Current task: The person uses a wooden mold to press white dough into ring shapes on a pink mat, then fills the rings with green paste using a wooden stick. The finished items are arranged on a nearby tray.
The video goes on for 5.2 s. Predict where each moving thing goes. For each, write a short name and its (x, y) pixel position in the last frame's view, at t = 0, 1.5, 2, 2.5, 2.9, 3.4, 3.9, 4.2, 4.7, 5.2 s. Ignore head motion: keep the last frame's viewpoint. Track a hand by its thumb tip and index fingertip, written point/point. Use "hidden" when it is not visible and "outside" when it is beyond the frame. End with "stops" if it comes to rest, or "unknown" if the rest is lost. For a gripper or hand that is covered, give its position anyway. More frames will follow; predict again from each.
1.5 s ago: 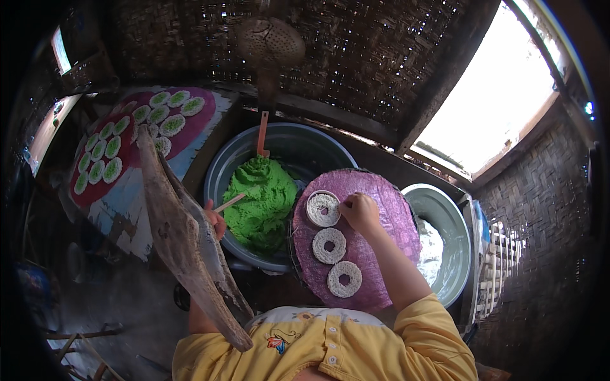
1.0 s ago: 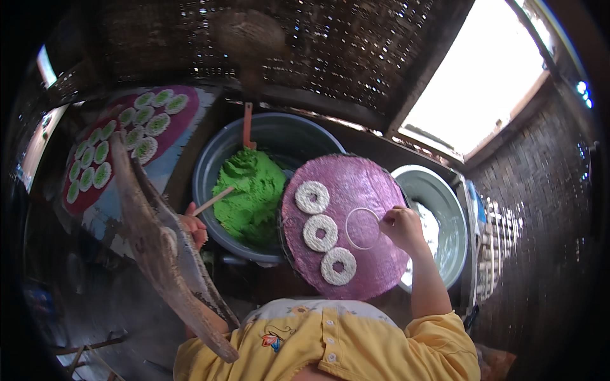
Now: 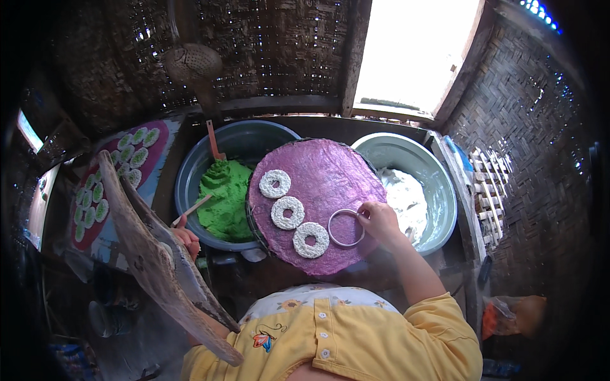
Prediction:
wooden dough press: (160, 259) (319, 207) (310, 212) (294, 199) (306, 217) (280, 196) (218, 222) (191, 235) (192, 237) (233, 217)
thin white plastic ring: (346, 228) (292, 239) (292, 239) (292, 239) (292, 239) (292, 239) (292, 239) (293, 239) (315, 207) (311, 210)
left hand: (181, 241)/(186, 241) (255, 167)/(287, 143) (223, 170)/(256, 149) (213, 161)/(238, 144) (223, 178)/(250, 168) (186, 168)/(228, 139) (250, 217)/(236, 200) (211, 223)/(194, 200) (215, 228)/(203, 207) (254, 223)/(244, 205)
right hand: (359, 215)/(362, 213) (373, 223)/(339, 243) (350, 210)/(344, 231) (335, 204)/(337, 224) (343, 222)/(352, 244) (321, 208)/(320, 228) (314, 224)/(318, 225) (313, 226)/(317, 226) (335, 199)/(339, 199) (313, 191)/(321, 176)

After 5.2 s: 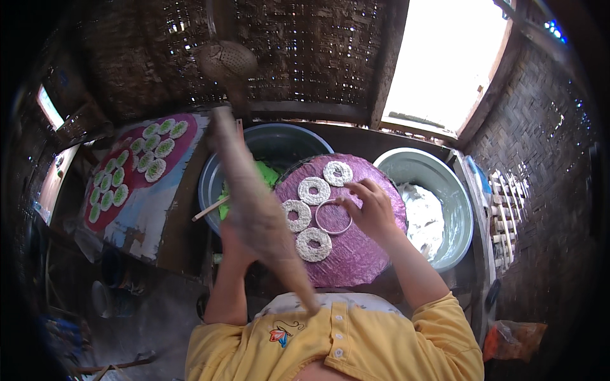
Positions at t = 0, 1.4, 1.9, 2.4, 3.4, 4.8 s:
wooden dough press: (259, 217) (307, 216) (292, 242) (296, 242) (305, 242) (305, 237)
left hand: (280, 225)/(272, 207) (287, 236)/(286, 218) (273, 258)/(273, 244) (278, 256)/(278, 244) (280, 258)/(280, 245) (288, 256)/(287, 240)
right hand: (340, 200)/(348, 186) (383, 256)/(396, 238) (370, 300)/(366, 262) (368, 304)/(364, 268) (373, 315)/(363, 263) (369, 292)/(370, 262)

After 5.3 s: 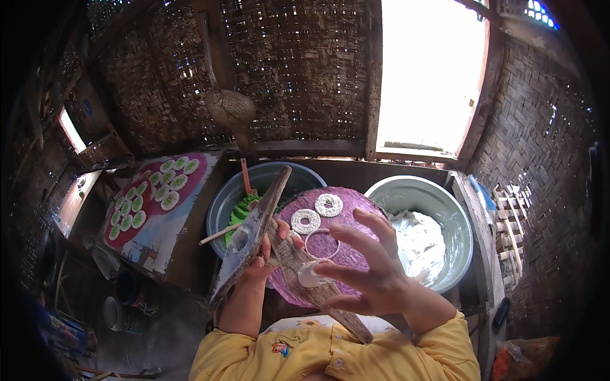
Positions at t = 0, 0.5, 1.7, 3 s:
right hand: (327, 306)/(324, 271) (331, 301)/(336, 276) (323, 295)/(322, 277) (328, 300)/(331, 283)

